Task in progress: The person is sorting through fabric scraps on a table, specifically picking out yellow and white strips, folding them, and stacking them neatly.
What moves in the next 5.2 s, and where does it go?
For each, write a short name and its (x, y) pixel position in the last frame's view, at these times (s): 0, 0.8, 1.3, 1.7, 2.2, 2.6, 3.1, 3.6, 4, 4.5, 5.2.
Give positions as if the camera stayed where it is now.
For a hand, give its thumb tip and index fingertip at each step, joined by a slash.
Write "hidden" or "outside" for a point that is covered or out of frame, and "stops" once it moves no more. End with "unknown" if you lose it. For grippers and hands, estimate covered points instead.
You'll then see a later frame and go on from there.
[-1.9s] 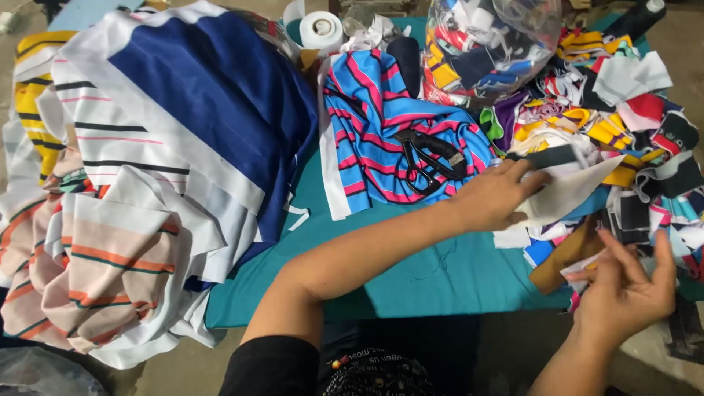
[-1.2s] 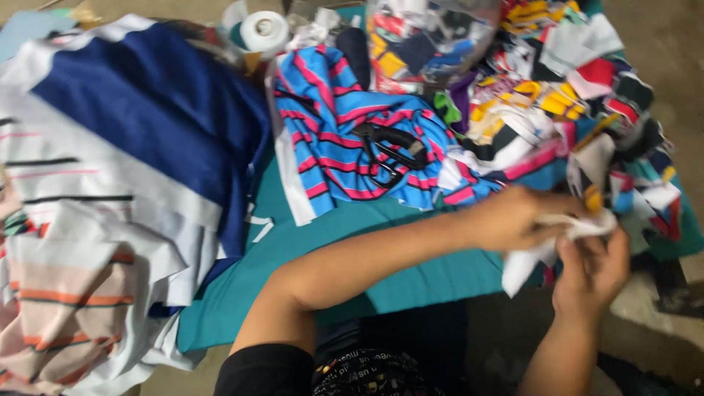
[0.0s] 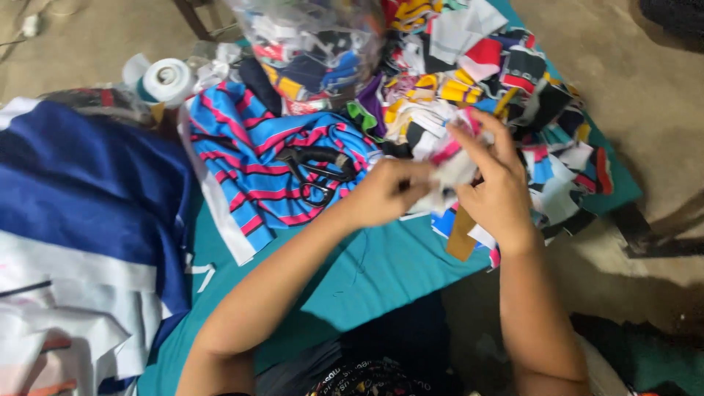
yellow fabric strip with purple stripe and white back: (453, 176) (333, 214) (239, 299) (322, 216) (254, 190) (270, 219) (263, 217) (288, 213) (205, 233) (227, 215) (241, 224)
left hand: (435, 187)/(442, 185) (216, 258)/(234, 247) (271, 327)/(273, 312) (246, 249)/(266, 250) (256, 250)/(272, 260) (273, 217)/(256, 187) (220, 191)/(218, 186) (247, 241)/(264, 246) (245, 194)/(196, 150) (182, 164)/(195, 171) (229, 200)/(238, 193)
right hand: (464, 165)/(451, 122) (220, 299)/(221, 311) (254, 281)/(239, 298) (404, 157)/(372, 190) (249, 99)/(244, 96) (265, 181)/(265, 185) (265, 180)/(266, 182) (265, 100)/(258, 107) (147, 113)/(160, 170) (252, 212)/(230, 154) (282, 151)/(250, 177)

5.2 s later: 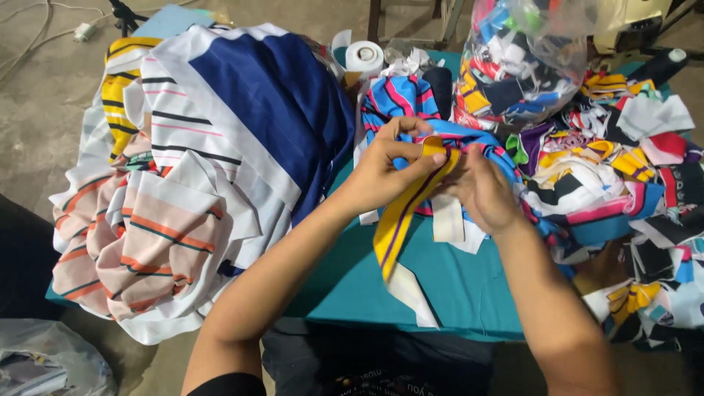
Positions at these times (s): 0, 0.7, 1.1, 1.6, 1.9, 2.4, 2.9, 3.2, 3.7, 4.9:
yellow fabric strip with purple stripe and white back: (416, 187) (439, 155) (399, 133) (363, 166) (386, 193) (393, 193) (382, 219) (404, 220) (390, 214) (377, 232)
left hand: (441, 160)/(446, 159) (438, 142)/(435, 132) (395, 98)/(389, 68) (323, 132)/(299, 99) (318, 214)/(318, 206) (347, 212)/(356, 183) (385, 206)/(389, 187) (417, 221)/(421, 199) (399, 204)/(395, 200) (401, 223)/(405, 222)
right hand: (476, 145)/(427, 155) (421, 176)/(418, 167) (428, 196)/(409, 198) (440, 215)/(448, 222) (434, 187)/(433, 194) (439, 183)/(434, 181) (425, 204)/(418, 201) (420, 207)/(412, 200) (421, 224)/(410, 203) (402, 224)/(404, 214)

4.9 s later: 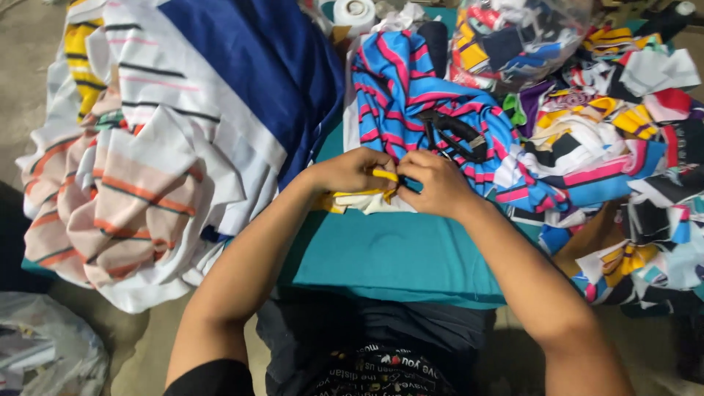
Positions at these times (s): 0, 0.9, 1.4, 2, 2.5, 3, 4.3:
yellow fabric strip with purple stripe and white back: (368, 195) (376, 186) (381, 189) (354, 188) (387, 182) (396, 173) (357, 169)
left hand: (393, 183)/(397, 182) (403, 163)/(405, 173) (404, 171)/(410, 167) (375, 111)/(377, 121) (391, 148)/(405, 147) (402, 149)/(406, 155) (363, 115)/(361, 119)
right hand: (394, 187)/(397, 176) (413, 165)/(411, 172) (409, 162)/(408, 169) (388, 188)/(386, 189) (411, 164)/(399, 160) (428, 150)/(416, 143) (446, 128)/(446, 128)

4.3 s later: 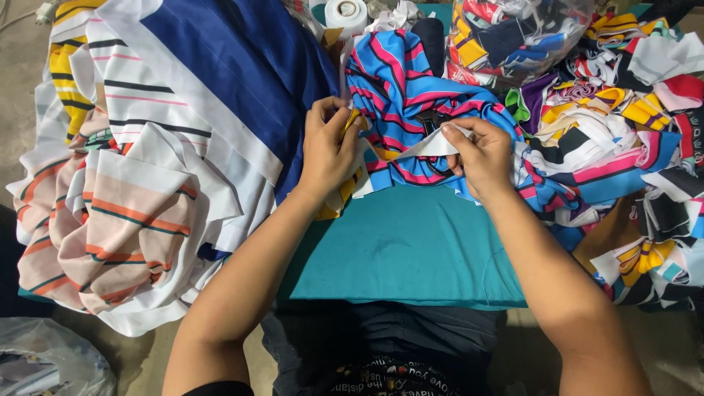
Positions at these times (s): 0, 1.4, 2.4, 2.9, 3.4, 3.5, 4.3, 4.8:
yellow fabric strip with purple stripe and white back: (354, 176) (393, 156) (383, 179) (386, 183) stops
left hand: (357, 121)/(355, 125) (395, 162)/(388, 156) (389, 163)/(392, 164) (410, 172)/(412, 180) (408, 177)/(406, 179) (408, 179)/(405, 180) (407, 165)/(406, 175) (404, 169)/(399, 180)
right hand: (444, 128)/(444, 128) (429, 142)/(425, 142) (437, 136)/(435, 137) (413, 159)/(410, 160) (411, 164)/(409, 170) (405, 175)/(405, 171) (410, 162)/(407, 169) (409, 160)/(407, 166)

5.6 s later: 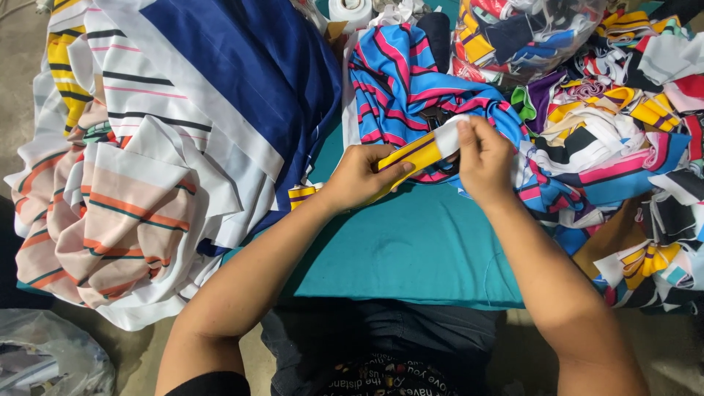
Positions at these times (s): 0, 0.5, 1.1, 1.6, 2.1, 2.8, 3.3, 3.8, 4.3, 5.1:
yellow fabric strip with purple stripe and white back: (398, 167) (416, 156) (409, 145) (420, 156) (417, 155) (430, 160) (434, 163) (435, 163) (435, 165) (442, 173)
left hand: (409, 166)/(408, 171) (408, 169)/(408, 178) (288, 191)/(289, 210) (316, 190)/(311, 192) (304, 179)/(300, 176) (318, 191)/(318, 188) (324, 200)/(323, 205) (324, 200)/(319, 197) (326, 198)/(328, 198) (356, 214)/(373, 183)
right hand: (468, 124)/(455, 131) (516, 99)/(501, 103) (568, 90)/(554, 107) (560, 107)/(561, 100) (552, 114)/(556, 104) stops

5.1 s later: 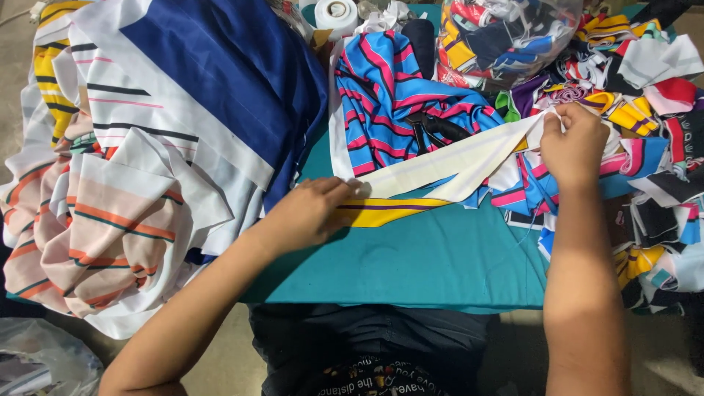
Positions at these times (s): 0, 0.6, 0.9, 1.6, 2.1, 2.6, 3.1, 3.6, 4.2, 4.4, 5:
yellow fabric strip with purple stripe and white back: (435, 178) (416, 163) (413, 164) (429, 171) (429, 164) (424, 175) (392, 192) (387, 190) (368, 192) (350, 206) (354, 206)
left hand: (348, 222)/(365, 190) (299, 199)/(289, 207) (295, 195)/(284, 199) (307, 213)/(302, 213) (306, 218)/(306, 219) (308, 221)/(305, 222) (309, 218)/(305, 222) (308, 215)/(312, 215) (311, 224)/(309, 213) (310, 224)/(309, 213) (306, 227)/(314, 207)
right hand: (548, 116)/(551, 112) (551, 114)/(553, 111) (551, 115)/(554, 111) (551, 109)/(555, 99) (565, 92)/(566, 88) (532, 96)/(535, 91) (460, 114)/(453, 109) (319, 209)/(315, 208) (337, 223)/(336, 208) (336, 210)/(314, 190) (377, 190)/(338, 173)

